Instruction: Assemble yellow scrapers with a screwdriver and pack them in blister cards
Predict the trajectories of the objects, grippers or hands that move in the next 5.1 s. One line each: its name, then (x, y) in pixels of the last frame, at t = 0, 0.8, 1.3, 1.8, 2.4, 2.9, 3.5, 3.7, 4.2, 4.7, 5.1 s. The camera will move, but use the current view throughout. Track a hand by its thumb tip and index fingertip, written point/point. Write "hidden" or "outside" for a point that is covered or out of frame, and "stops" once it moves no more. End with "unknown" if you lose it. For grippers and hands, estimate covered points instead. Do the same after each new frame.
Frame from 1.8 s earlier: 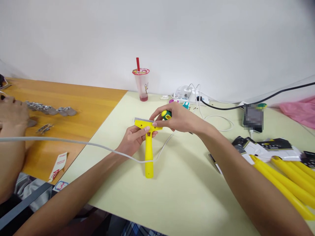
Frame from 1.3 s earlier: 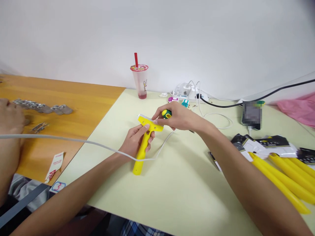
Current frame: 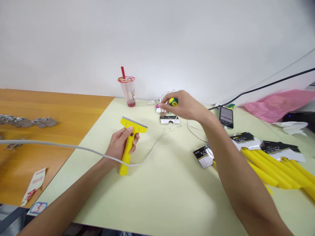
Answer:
yellow scraper with bare blade: (129, 142) (131, 143) (131, 143) (131, 143) (131, 143) (130, 141) (158, 97) (164, 103) (143, 117) (140, 135) (144, 140)
green and yellow screwdriver: (174, 102) (181, 118) (180, 119) (178, 119) (179, 120) (181, 118) hidden hidden hidden (203, 124) (184, 126)
yellow scraper packed in blister card: (213, 162) (213, 162) (213, 162) (213, 162) (213, 162) (213, 162) (213, 162) (213, 162) (213, 162) (216, 175) (203, 173)
left hand: (135, 127)/(135, 135) (136, 126)/(137, 133) (136, 127)/(137, 134) (136, 127)/(137, 133) (136, 127)/(137, 134) (133, 125)/(136, 131) (148, 74)/(158, 78) (156, 76)/(167, 75) (137, 100)/(142, 103) (138, 122)/(142, 123) (143, 125)/(147, 127)
right hand: (160, 111)/(162, 112) (183, 128)/(180, 125) (181, 128)/(180, 125) (179, 129)/(177, 126) (180, 130)/(178, 127) (176, 126)/(180, 124) (207, 125)/(220, 114) (206, 126)/(219, 116) (208, 126)/(220, 116) (191, 126)/(194, 123) (177, 130)/(177, 131)

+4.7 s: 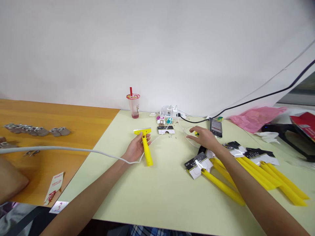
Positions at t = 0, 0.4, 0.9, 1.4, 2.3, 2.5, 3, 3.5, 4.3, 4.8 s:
yellow scraper with bare blade: (145, 143) (149, 147) (150, 148) (150, 148) (150, 148) (149, 148) (151, 150) (153, 154) (152, 150) (151, 150)
green and yellow screwdriver: (197, 134) (182, 136) (180, 136) (177, 133) (171, 126) (160, 131) (161, 130) (165, 132) (169, 129) (174, 131)
yellow scraper packed in blister card: (210, 178) (196, 174) stops
left hand: (144, 132)/(147, 133) (148, 134)/(151, 136) (150, 135)/(153, 138) (150, 135)/(152, 138) (150, 135)/(152, 139) (150, 135)/(153, 138) (152, 137)/(154, 142) (155, 142)/(157, 147) (152, 138)/(155, 142) (151, 136)/(155, 140)
right hand: (188, 135)/(190, 133) (176, 138)/(176, 139) (176, 137)/(176, 138) (173, 135)/(173, 136) (163, 131)/(165, 133) (156, 135)/(156, 137) (157, 137)/(157, 136) (161, 142)/(162, 139) (164, 137)/(164, 137) (173, 137)/(172, 135)

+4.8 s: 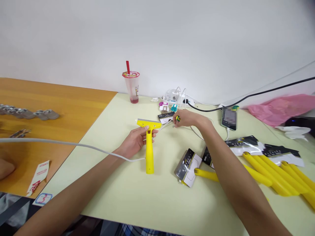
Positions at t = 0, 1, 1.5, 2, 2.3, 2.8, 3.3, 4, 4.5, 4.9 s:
yellow scraper with bare blade: (149, 142) (150, 143) (151, 148) (152, 149) (151, 151) (152, 149) (154, 153) (154, 145) (157, 141) (157, 143)
green and yellow screwdriver: (178, 119) (177, 121) (162, 123) (159, 123) (162, 122) (164, 121) (166, 124) (170, 119) stops
left hand: (150, 126)/(155, 130) (151, 127)/(155, 131) (157, 133)/(158, 137) (159, 136)/(159, 140) (158, 137)/(158, 143) (157, 135)/(159, 140) (161, 138)/(161, 137) (162, 139)/(152, 123) (162, 145)/(163, 127) (160, 143)/(169, 132)
right hand: (176, 126)/(176, 125) (176, 129)/(176, 129) (157, 129)/(157, 131) (153, 133)/(154, 133) (153, 135)/(155, 131) (154, 132)/(155, 131) (157, 136)/(161, 135) (159, 130)/(165, 128) (158, 126)/(166, 125) (157, 127)/(165, 126)

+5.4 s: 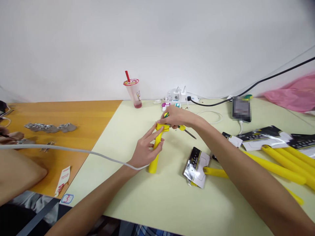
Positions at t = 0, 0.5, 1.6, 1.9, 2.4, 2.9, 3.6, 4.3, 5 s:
yellow scraper with bare blade: (158, 142) (152, 141) (150, 138) (150, 138) (148, 140) (150, 139) (151, 141) (148, 140) (147, 139)
green and yellow screwdriver: (168, 117) (178, 120) (171, 114) (172, 113) (168, 116) (171, 118) (170, 117) stops
left hand: (163, 143)/(165, 129) (157, 134)/(153, 125) (155, 133)/(151, 123) (153, 133)/(149, 124) (153, 135)/(148, 124) (153, 136)/(149, 125) (153, 136)/(150, 126) (153, 133)/(151, 126) (151, 133)/(149, 126)
right hand: (156, 125)/(165, 126) (159, 116)/(161, 120) (163, 122)/(163, 124) (164, 122)/(164, 123) (160, 128)/(160, 127) (159, 132)/(162, 125) (160, 130)/(162, 125) (160, 129)/(162, 126) (158, 124)/(161, 120)

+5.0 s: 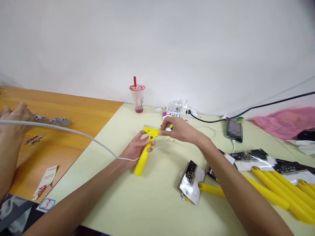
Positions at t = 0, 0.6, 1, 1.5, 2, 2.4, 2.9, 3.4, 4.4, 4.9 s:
green and yellow screwdriver: (170, 127) (176, 113) (169, 118) (167, 118) (167, 119) (167, 118) (164, 122) (160, 121) (162, 120) (162, 119)
left hand: (154, 140)/(151, 133) (152, 139)/(150, 134) (153, 139)/(150, 133) (153, 140)/(150, 133) (152, 139)/(149, 133) (153, 139)/(149, 133) (152, 139)/(149, 133) (152, 138)/(149, 133) (151, 136)/(148, 133) (150, 135)/(146, 132)
right hand: (160, 133)/(164, 129) (166, 113)/(170, 111) (159, 119)/(162, 115) (157, 119)/(161, 116) (156, 121)/(161, 116) (156, 121)/(161, 116) (154, 123)/(158, 121) (156, 123)/(151, 116) (158, 123)/(152, 113) (159, 122)/(154, 112)

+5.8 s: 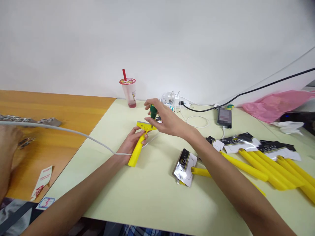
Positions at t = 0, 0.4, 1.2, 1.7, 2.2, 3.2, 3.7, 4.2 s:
green and yellow screwdriver: (153, 113) (154, 112) (155, 112) (155, 113) (157, 114) (166, 117) (165, 119) (175, 105)
right hand: (149, 118)/(144, 107) (150, 118)/(148, 108) (153, 117)/(149, 109) (151, 118)/(151, 113) (150, 118)/(153, 112) (163, 123)/(163, 120) (163, 124)/(163, 122) (166, 112)/(168, 106)

